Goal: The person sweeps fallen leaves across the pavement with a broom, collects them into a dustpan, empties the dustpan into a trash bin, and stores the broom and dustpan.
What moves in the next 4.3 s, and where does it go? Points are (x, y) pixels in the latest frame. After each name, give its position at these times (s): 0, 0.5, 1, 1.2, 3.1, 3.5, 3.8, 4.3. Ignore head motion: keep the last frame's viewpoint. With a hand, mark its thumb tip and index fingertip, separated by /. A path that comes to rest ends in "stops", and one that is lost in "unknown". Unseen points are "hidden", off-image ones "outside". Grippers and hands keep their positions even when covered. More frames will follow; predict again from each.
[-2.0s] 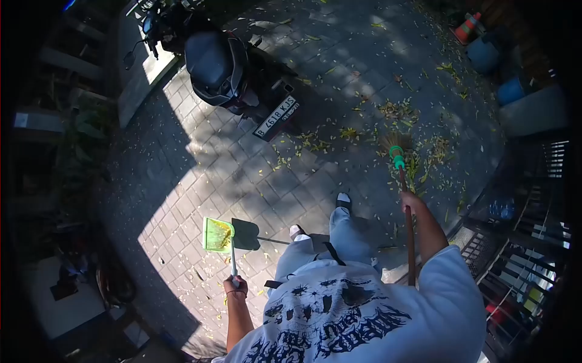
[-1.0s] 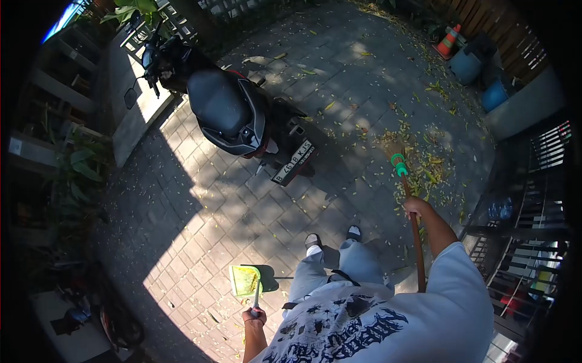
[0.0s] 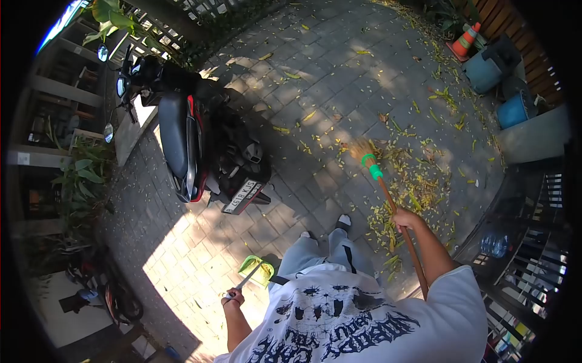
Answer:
straw broom with green collar and wooden handle: (376, 173) (373, 147) (270, 117) (300, 99) (211, 50) (263, 13) (251, 2) (281, 15)
green long-handled dustpan: (257, 270) (254, 259) (247, 245) (259, 231) (260, 95) (245, 60) (226, 33) (195, 13)
left hand: (228, 293)/(234, 288) (221, 277)/(230, 270) (228, 275)/(232, 267) (247, 259)/(251, 251) (279, 95)/(282, 94) (254, 62)/(257, 61) (228, 42)/(230, 39) (194, 28)/(196, 27)
right hand: (391, 218)/(394, 220) (380, 172)/(382, 175) (303, 132)/(310, 136) (320, 113)/(325, 115) (236, 40)/(232, 43) outside/(285, 1) outside (292, 9)/(295, 12)

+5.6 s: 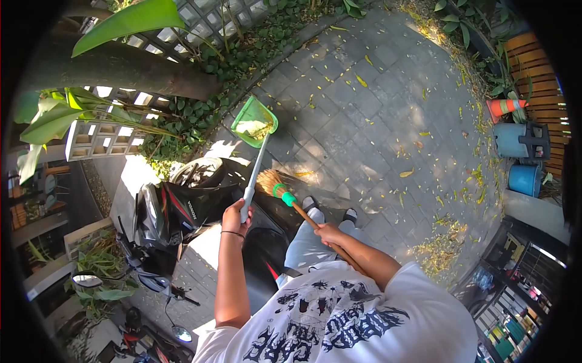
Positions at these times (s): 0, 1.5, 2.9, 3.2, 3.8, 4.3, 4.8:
straw broom with green collar and wooden handle: (289, 199) (432, 104) (380, 24) (450, 87) (372, 46) (384, 54) (448, 173)
green long-handled dustpan: (255, 123) (334, 2) outside outside outside outside (395, 43)
left hand: (243, 200)/(248, 202) (297, 30)/(299, 34) outside outside outside outside (355, 32)/(355, 38)
right hand: (321, 231)/(319, 227) (433, 137)/(431, 139) (377, 39)/(375, 41) (435, 94)/(431, 97) (367, 64)/(364, 68) (379, 79)/(378, 82) (430, 188)/(428, 190)

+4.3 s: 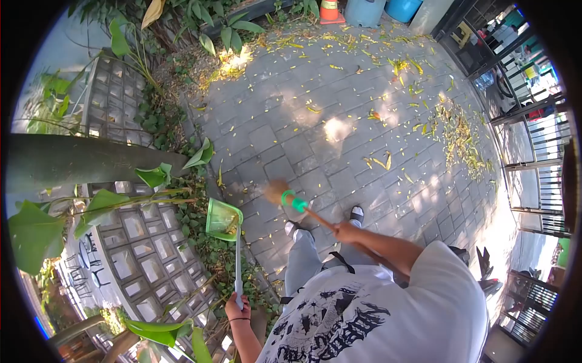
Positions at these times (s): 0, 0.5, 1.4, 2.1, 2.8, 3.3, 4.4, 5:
straw broom with green collar and wooden handle: (300, 206) (420, 159) (458, 154) (398, 108) (342, 74) (334, 32) (287, 8) (312, 21)
green long-handled dustpan: (225, 221) (300, 208) (352, 129) (285, 103) (258, 88) (230, 67) (203, 55) (212, 47)
left hand: (234, 293)/(237, 293) (299, 273)/(304, 274) (340, 191)/(342, 193) (282, 144)/(288, 146) (256, 110)/(262, 112) (233, 88)/(236, 89) (195, 76)/(197, 77) (197, 64)/(199, 65)
right hand: (333, 234)/(333, 232) (427, 192)/(427, 190) (459, 186)/(458, 183) (410, 135)/(410, 136) (362, 91)/(364, 94) (359, 43)/(358, 43) (299, 14)/(301, 15) (310, 32)/(311, 34)

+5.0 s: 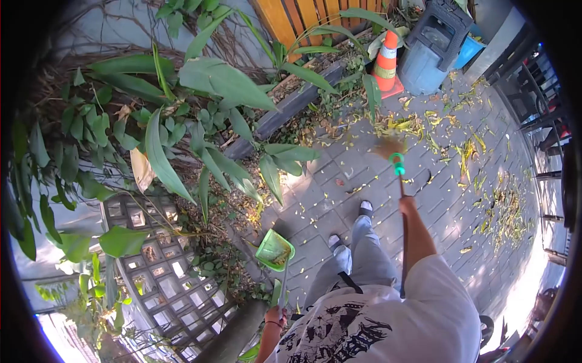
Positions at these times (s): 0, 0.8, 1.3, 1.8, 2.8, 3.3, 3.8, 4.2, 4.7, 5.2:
straw broom with green collar and wooden handle: (399, 170) (390, 131) (414, 113) (453, 118) (489, 133) (354, 205) (462, 192) (389, 238) (472, 196) (476, 167)
green long-handled dustpan: (275, 251) (308, 186) (316, 152) (350, 134) (374, 120) (336, 138) (316, 173) (340, 185) (375, 174) (408, 153)
left hand: (276, 305)/(279, 306) (279, 249)/(284, 251) (289, 213)/(291, 216) (315, 180)/(316, 183) (342, 178)/(345, 182) (305, 212)/(308, 214) (294, 245)/(297, 246) (306, 241)/(309, 243) (346, 231)/(348, 235) (389, 204)/(391, 208)
right hand: (400, 200)/(400, 200) (392, 165)/(393, 163) (424, 157)/(424, 149) (448, 144)/(447, 143) (485, 162)/(485, 161) (383, 240)/(379, 230) (459, 240)/(459, 232) (409, 280)/(405, 268) (476, 244)/(475, 230) (472, 197)/(470, 194)

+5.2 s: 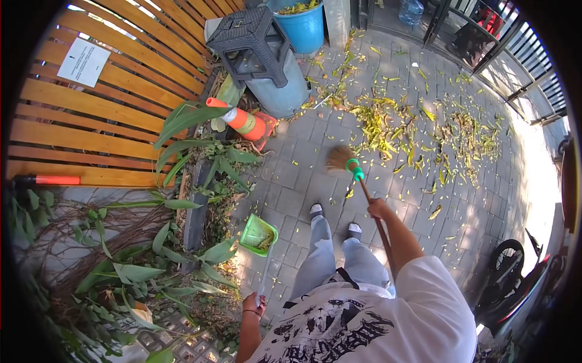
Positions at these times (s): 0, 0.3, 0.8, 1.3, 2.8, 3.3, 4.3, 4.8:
straw broom with green collar and wooden handle: (358, 174) (369, 186) (395, 179) (468, 278) (490, 187) (527, 198) (535, 165) (530, 151)
green long-handled dustpan: (258, 237) (265, 206) (281, 155) (354, 161) (449, 121) (482, 146) (493, 118) (506, 120)
left hand: (255, 293)/(259, 294) (253, 255)/(256, 258) (260, 220)/(262, 221) (316, 193)/(318, 197) (429, 140)/(427, 144) (478, 155)/(477, 161) (491, 133)/(491, 136) (516, 152)/(516, 155)
right hand: (368, 211)/(366, 207) (397, 238)/(392, 226) (407, 231)/(405, 219) (441, 296)/(440, 298) (485, 221)/(484, 221) (516, 216)/(516, 216) (536, 196)/(537, 197) (535, 180)/(535, 180)

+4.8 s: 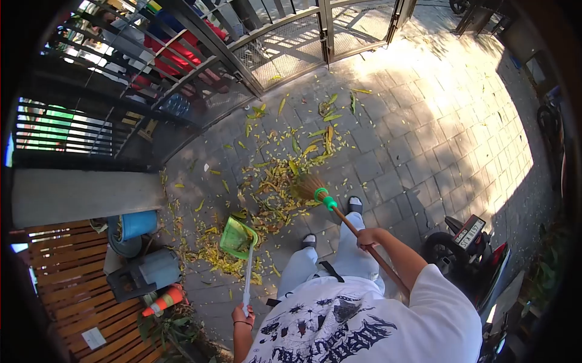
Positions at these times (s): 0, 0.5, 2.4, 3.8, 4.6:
straw broom with green collar and wooden handle: (330, 203) (394, 83) (332, 182) (268, 261) (350, 208)
green long-handled dustpan: (238, 239) (270, 234) (285, 246) (270, 324) (250, 315)
left hand: (241, 303)/(246, 304) (267, 295)/(273, 294) (279, 299)/(283, 300) (306, 348)/(308, 346) (277, 350)/(281, 349)
right hand: (360, 247)/(360, 246) (409, 123)/(409, 126) (341, 229)/(338, 227) (304, 258)/(310, 257) (362, 227)/(362, 226)

